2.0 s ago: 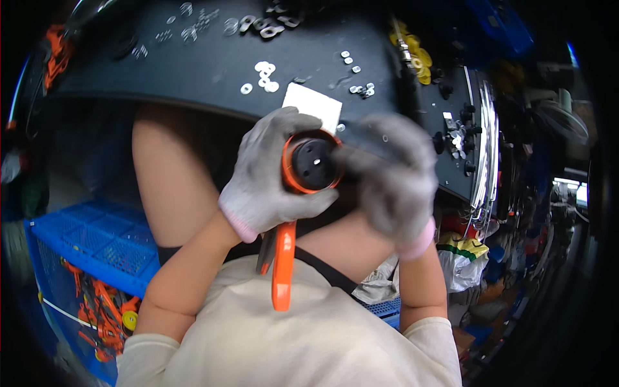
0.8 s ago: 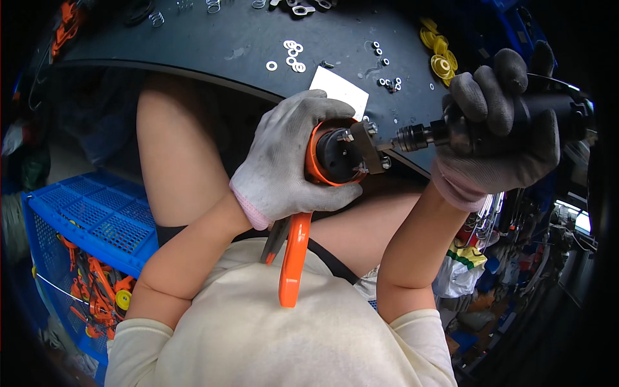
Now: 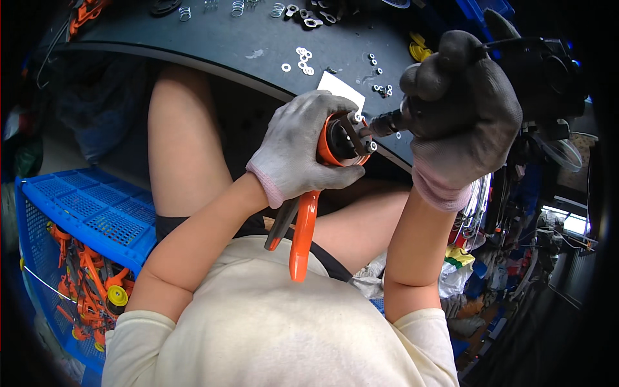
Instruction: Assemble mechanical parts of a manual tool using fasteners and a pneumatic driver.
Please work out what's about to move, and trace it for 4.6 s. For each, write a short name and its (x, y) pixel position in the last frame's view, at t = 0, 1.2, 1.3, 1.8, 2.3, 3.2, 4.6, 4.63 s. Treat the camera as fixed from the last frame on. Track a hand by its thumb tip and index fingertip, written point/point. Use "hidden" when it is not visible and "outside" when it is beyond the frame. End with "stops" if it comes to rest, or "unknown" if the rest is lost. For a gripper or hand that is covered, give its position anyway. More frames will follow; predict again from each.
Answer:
orange caulking gun with black disc: (331, 157) (332, 157) (330, 156) (292, 163) (289, 166) (313, 166) (316, 176) (315, 178)
black pneumatic driver: (479, 97) (519, 146) (458, 90) (427, 106) stops
yellow plunger disc: (430, 77) (430, 77) (430, 77) (430, 77) (430, 77) (420, 74) (362, 143) (361, 143)
left hand: (347, 170)/(348, 113) (344, 167)/(346, 112) (342, 169)/(339, 111) (263, 175)/(264, 165) (264, 174)/(261, 162) (256, 69)/(254, 62) (358, 165)/(363, 133) (357, 166)/(363, 134)
right hand: (511, 105)/(476, 57) (529, 146)/(521, 121) (424, 116)/(450, 104) (303, 216)/(310, 190) (305, 215)/(310, 179) (421, 85)/(429, 73) (378, 113)/(383, 108) (379, 113)/(383, 108)

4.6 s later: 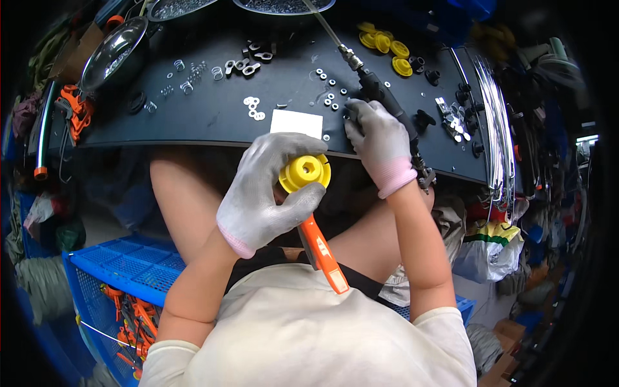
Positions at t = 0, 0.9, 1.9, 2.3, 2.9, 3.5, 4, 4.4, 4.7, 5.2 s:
orange caulking gun with black disc: (302, 208) (296, 198) (306, 197) (307, 197) (312, 200) (313, 201) (482, 356) (474, 297) (480, 268) (148, 347)
yellow plunger disc: (307, 171) (301, 178) (307, 177) (320, 173) (320, 173) (317, 171) hidden hidden hidden (166, 356)
left hand: (315, 192)/(314, 159) (321, 202)/(317, 155) (326, 197)/(319, 152) (321, 200)/(301, 142) (313, 194)/(300, 163) (313, 195)/(295, 156) (253, 190)/(257, 191) (243, 342)/(208, 293) (83, 273)/(86, 268) outside
right hand: (351, 123)/(356, 115) (329, 190)/(314, 173) (323, 185)/(325, 170) (335, 188)/(317, 149) (320, 194)/(333, 141) (327, 184)/(326, 146) (454, 383)/(461, 356) (492, 305)/(486, 295) (481, 267)/(485, 257) (170, 359)/(155, 364)

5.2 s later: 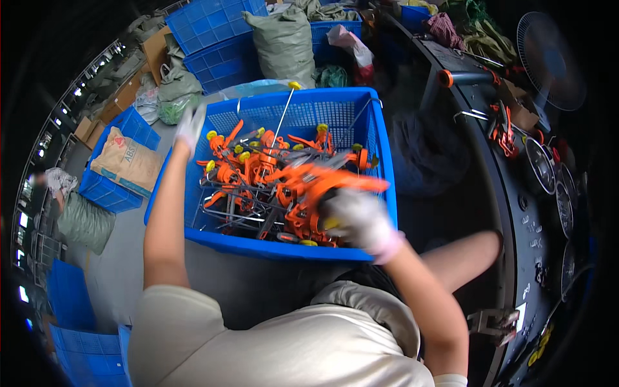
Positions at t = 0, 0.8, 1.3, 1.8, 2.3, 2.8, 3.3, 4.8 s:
orange caulking gun frame with grey grip: (506, 140) (494, 145) (498, 243) (481, 235) (460, 239) (512, 288) (513, 300) (503, 274)
steel coil spring: hidden hidden (532, 218) (532, 218) (532, 218) (525, 297) (520, 312) hidden
left hand: (202, 109)/(200, 105) (491, 129)/(503, 134) (480, 235)/(472, 239) (478, 218)/(484, 237) (452, 220)/(466, 232) (500, 300)/(507, 292) (503, 314)/(508, 302) (505, 281)/(492, 281)
right hand: (331, 230)/(332, 211) (446, 343)/(449, 337) (486, 258)/(490, 243) (481, 256)/(465, 267) (525, 225)/(527, 220) (510, 306)/(512, 307) (508, 315)/(504, 319) unknown

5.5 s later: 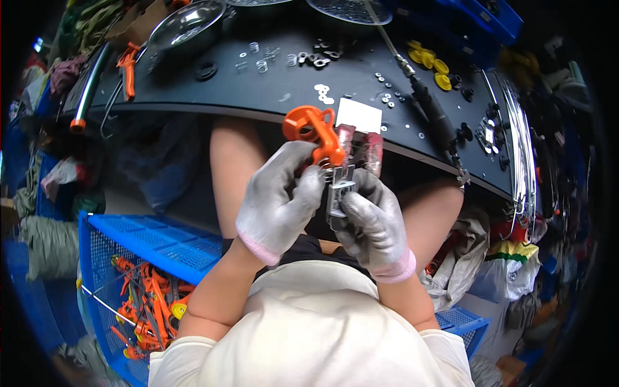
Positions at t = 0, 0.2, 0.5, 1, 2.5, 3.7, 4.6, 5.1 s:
orange caulking gun frame with grey grip: (317, 135) (308, 137) (299, 139) (300, 142) (244, 159) (356, 138) (252, 163) (274, 150)
steel coil spring: (327, 172) (314, 170) (304, 178) (303, 174) hidden hidden hidden hidden
metal release plate: (339, 196) (324, 197) (324, 211) (314, 204) (253, 189) (363, 171) (260, 188) (280, 178)
hooked steel rod: hidden hidden hidden hidden hidden hidden (506, 180) (517, 168)
left hand: (309, 166)/(320, 161) (301, 169)/(312, 160) (299, 169)/(310, 162) (299, 170)/(308, 164) (264, 206)/(255, 166) (348, 182)/(376, 96) (262, 205)/(248, 154) (280, 194)/(267, 144)
right hand: (349, 191)/(341, 194) (335, 193)/(325, 201) (326, 203)/(321, 206) (323, 198)/(316, 199) (313, 69)/(330, 59) (379, 149)/(380, 135) (517, 173)/(521, 166) (520, 191)/(526, 180)

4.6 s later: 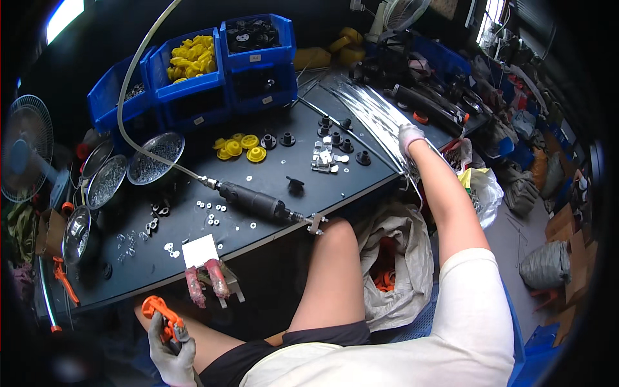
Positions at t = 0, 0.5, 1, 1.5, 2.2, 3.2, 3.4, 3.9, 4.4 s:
orange caulking gun frame with grey grip: (164, 319) (171, 305) (170, 309) (147, 254) (154, 254) (124, 251) (120, 287) (148, 260) (155, 256)
metal release plate: (180, 333) (187, 320) (186, 325) (157, 267) (170, 274) (154, 293) (158, 294) (167, 296) (173, 276)
dark metal drive plate: hidden hidden hidden hidden hidden hidden (132, 308) (154, 266) (153, 257)
hooked steel rod: (399, 155) (400, 135) (412, 123) (261, 254) (255, 265) (99, 206) (93, 232) (229, 331) (242, 327)
left hand: (188, 342)/(160, 315) (193, 330)/(166, 302) (187, 331)/(165, 300) (164, 287)/(148, 252) (179, 286)/(147, 254) (157, 315)/(110, 275) (132, 343)/(124, 327) (111, 326)/(72, 323) (150, 287)/(132, 233)
right hand: (403, 140)/(403, 130) (418, 149)/(416, 135) (440, 179)/(437, 173) (335, 308)/(302, 295) (326, 313)/(296, 299) (156, 285)/(156, 286) (151, 318)/(144, 305) (180, 287)/(175, 283) (180, 264)/(179, 275)

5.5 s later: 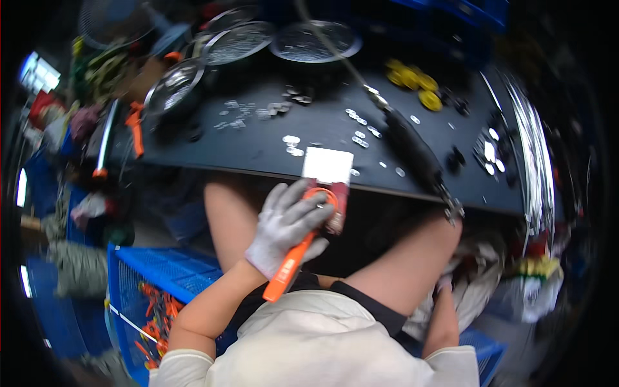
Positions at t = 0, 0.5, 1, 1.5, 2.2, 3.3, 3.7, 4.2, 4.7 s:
orange caulking gun frame with grey grip: (317, 208) (304, 208) stops
orange threaded cap: hidden hidden (485, 276) (464, 244) (463, 239) (465, 242) (473, 254) (459, 252) (460, 241)
left hand: (315, 241)/(328, 208) (220, 82)/(223, 76) (260, 13)/(260, 9) (310, 26)/(306, 19) outside (245, 67)/(249, 58) (241, 72)/(245, 58) (247, 64)/(253, 49) (245, 56)/(247, 43)
right hand: (427, 241)/(429, 239) (449, 267)/(451, 259) (459, 273)/(463, 265) (439, 250)/(441, 243) (440, 246)/(443, 242) (444, 250)/(445, 240) (451, 262)/(454, 248) (461, 255)/(472, 240) (466, 243)/(472, 226)

